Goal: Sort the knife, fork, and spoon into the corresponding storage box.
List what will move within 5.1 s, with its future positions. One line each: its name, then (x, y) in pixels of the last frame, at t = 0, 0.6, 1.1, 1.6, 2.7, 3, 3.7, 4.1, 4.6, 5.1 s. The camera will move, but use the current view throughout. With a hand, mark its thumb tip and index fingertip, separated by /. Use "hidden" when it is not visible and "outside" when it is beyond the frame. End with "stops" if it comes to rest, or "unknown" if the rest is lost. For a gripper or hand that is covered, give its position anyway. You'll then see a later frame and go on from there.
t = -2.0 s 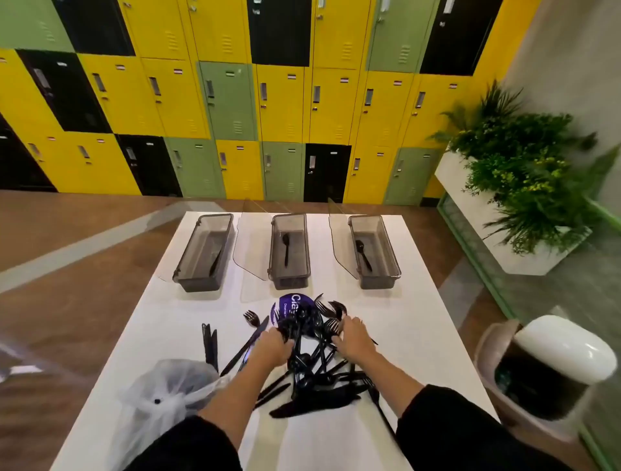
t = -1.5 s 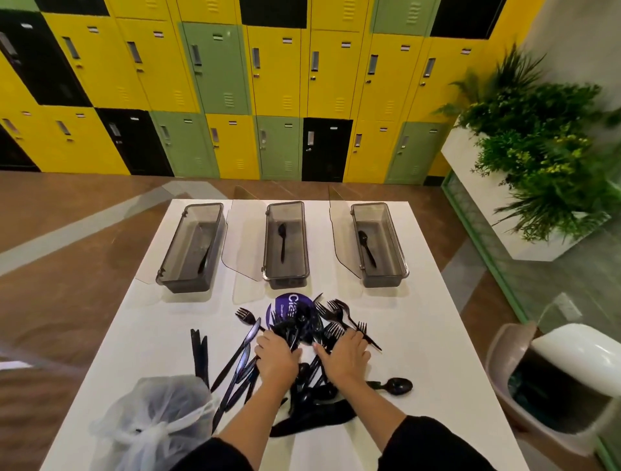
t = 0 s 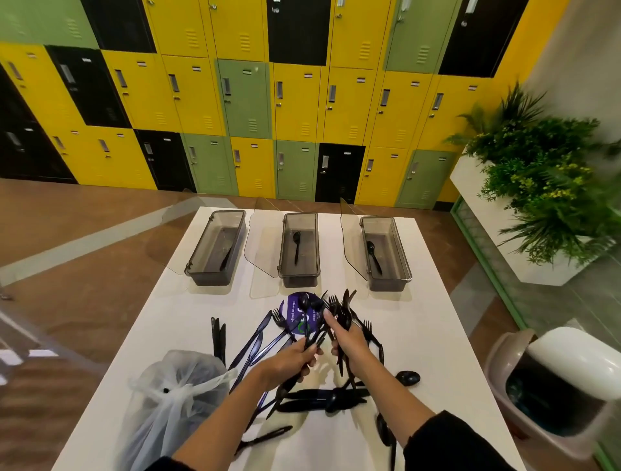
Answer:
bunch of black plastic cutlery: (299, 359) (315, 326) (300, 292) (319, 298) (321, 305) (315, 302) (283, 273) (271, 267) (275, 261) (283, 262)
bunch of black plastic forks and spoons: (343, 328) (345, 310) (342, 315) (349, 296) (338, 295) (329, 292) hidden hidden hidden hidden
few black plastic forks: hidden hidden hidden hidden hidden hidden (310, 259) (317, 233) (300, 252) (300, 252)
black plastic spoons: hidden hidden hidden hidden hidden hidden (297, 250) (285, 252) (288, 246) (313, 239)
left hand: (317, 343)/(320, 354) (324, 320)/(331, 317) (300, 284)/(309, 281) (323, 296)/(328, 299) (333, 299)/(329, 288) (321, 295)/(316, 291) (289, 276)/(289, 283) (276, 272)/(279, 279) (280, 268)/(285, 275) (289, 267)/(294, 271)
right hand: (325, 311)/(327, 323) (328, 287)/(329, 298) (313, 318)/(318, 319) (341, 273)/(331, 288) (324, 270)/(311, 296) (308, 273)/(304, 289) (305, 257)/(304, 255) (317, 226)/(318, 227) (303, 230)/(306, 235) (309, 232)/(308, 239)

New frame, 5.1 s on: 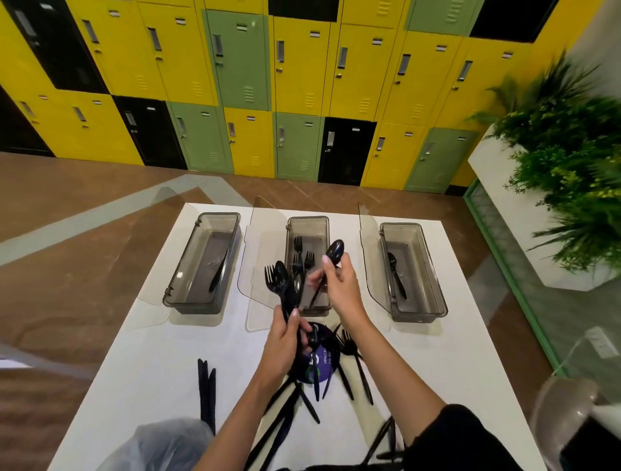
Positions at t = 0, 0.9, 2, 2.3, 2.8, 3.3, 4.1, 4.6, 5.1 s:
bunch of black plastic cutlery: (289, 301) (330, 315) (310, 314) (275, 319) (195, 295) (165, 302) (196, 277) (287, 262) (308, 269)
black plastic spoons: (328, 267) (414, 258) (401, 276) stops
few black plastic knives: hidden hidden (317, 304) (288, 301) (230, 256) (215, 251) (202, 270) stops
left hand: (297, 309)/(303, 312) (339, 314)/(347, 316) (315, 311)/(331, 317) (278, 316)/(295, 323) (190, 308)/(198, 318) (156, 316)/(170, 312) (197, 286)/(211, 285) (270, 284)/(287, 305) (251, 289)/(253, 291)
right hand: (324, 259)/(322, 267) (420, 241)/(412, 247) (319, 281)/(319, 282) (285, 278)/(281, 280) (240, 224)/(237, 225) (214, 215)/(214, 219) (206, 245)/(218, 243) (280, 244)/(271, 250) (301, 252)/(307, 254)

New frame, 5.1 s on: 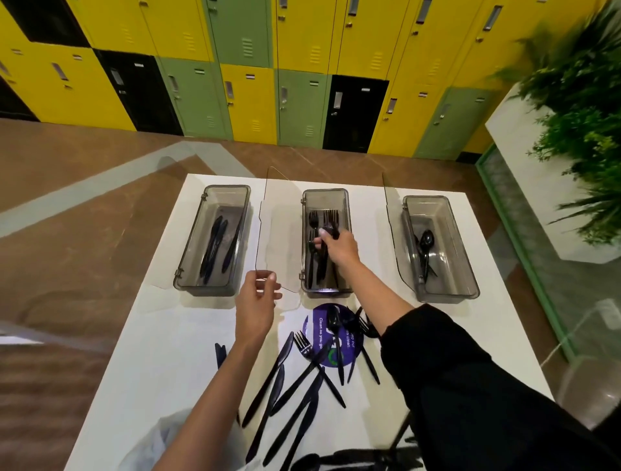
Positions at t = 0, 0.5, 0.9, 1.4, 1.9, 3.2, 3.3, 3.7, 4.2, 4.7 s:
bunch of black plastic cutlery, mostly knives: (284, 398) (284, 398) (284, 398) (304, 393) (301, 393) (311, 402) (317, 413) (353, 423) (355, 402) (367, 396)
bunch of black plastic knives and forks: (364, 458) (364, 458) (364, 458) (369, 469) (368, 447) (383, 368) (386, 369) (394, 386) (404, 393) (398, 385)
left hand: (271, 273)/(272, 275) (296, 359)/(271, 343) (318, 421)/(274, 387) (304, 422)/(278, 403) (295, 427)/(283, 409) (334, 402)/(329, 414) (339, 399)/(337, 416) (367, 406)/(379, 428) (370, 381)/(391, 382) (397, 387)/(393, 364)
right hand: (320, 230)/(326, 232) (348, 292)/(346, 293) outside/(341, 432) outside/(345, 452) (347, 446)/(350, 434) (372, 352)/(377, 351) (378, 347)/(379, 345) (387, 347)/(377, 362) (392, 358)/(379, 373) (386, 351)/(373, 375)

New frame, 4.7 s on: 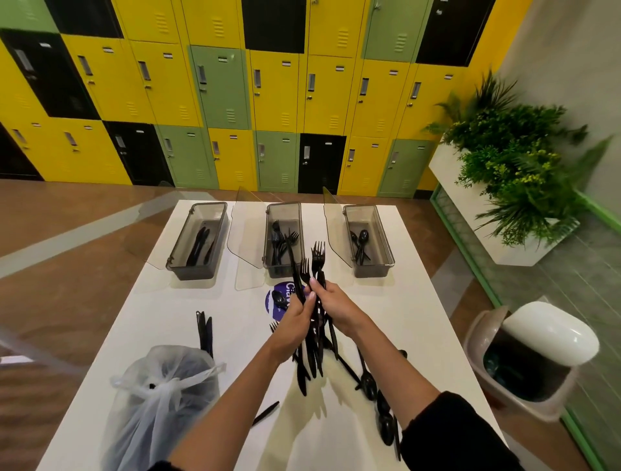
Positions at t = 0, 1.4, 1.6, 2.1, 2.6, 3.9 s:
bunch of black plastic cutlery, mostly knives: (304, 319) (277, 267) (274, 269) (252, 270) (290, 295) (171, 265)
few black plastic knives: hidden (299, 292) (301, 291) (313, 289) (313, 291) (218, 237)
few black plastic forks: hidden (284, 233) (279, 236) (255, 238) (310, 266) (168, 241)
left hand: (314, 294)/(318, 290) (290, 268)/(285, 267) (286, 267)/(280, 267) (259, 265)/(264, 262) (300, 292)/(305, 289) (177, 261)/(183, 265)
right hand: (310, 276)/(301, 291) (304, 303)/(294, 308) (308, 299)/(298, 308) (329, 290)/(325, 301) (319, 277)/(326, 277) (219, 236)/(217, 234)

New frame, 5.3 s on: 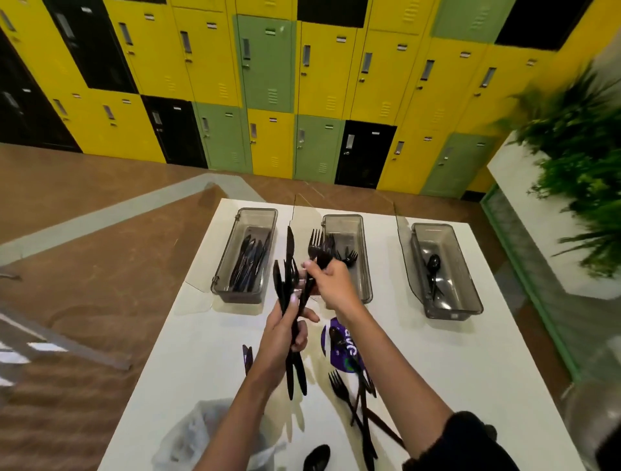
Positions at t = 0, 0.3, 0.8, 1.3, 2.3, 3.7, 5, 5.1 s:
bunch of black plastic cutlery, mostly knives: (291, 313) (316, 321) (331, 324) (323, 322) (360, 345) (356, 378) (250, 246) (251, 253)
few black plastic forks: (313, 267) (360, 265) (384, 261) (346, 255) (340, 262) stops
left hand: (297, 293)/(308, 284) (323, 302)/(340, 304) (341, 305)/(352, 310) (322, 290)/(338, 307) (364, 342)/(380, 328) (373, 391)/(379, 375) (239, 237)/(246, 241) (240, 248)/(243, 248)
right hand: (304, 260)/(302, 273) (349, 258)/(344, 265) (383, 247)/(378, 252) (340, 246)/(345, 246) (379, 291)/(382, 292) (354, 339)/(351, 327) (252, 227)/(260, 227) (251, 236)/(261, 237)

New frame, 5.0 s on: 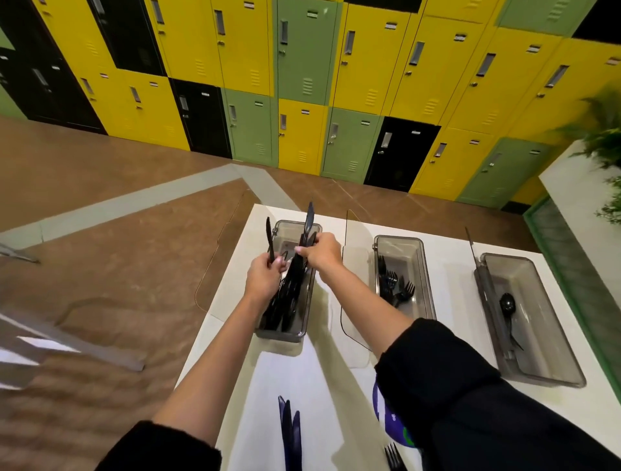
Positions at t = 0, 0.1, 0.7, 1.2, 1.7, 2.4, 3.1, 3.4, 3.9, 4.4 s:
bunch of black plastic cutlery, mostly knives: (291, 272) (291, 280) (289, 295) stops
small stack of black plastic knives: (291, 434) (291, 434) (291, 434) (297, 437) outside outside outside outside outside outside
left hand: (278, 260)/(285, 265) (278, 273)/(281, 272) (292, 351)/(294, 338) (318, 461)/(297, 429) outside/(344, 461) outside outside outside outside outside
right hand: (294, 249)/(303, 250) (292, 259)/(303, 261) (373, 301)/(362, 301) outside outside outside outside outside outside outside

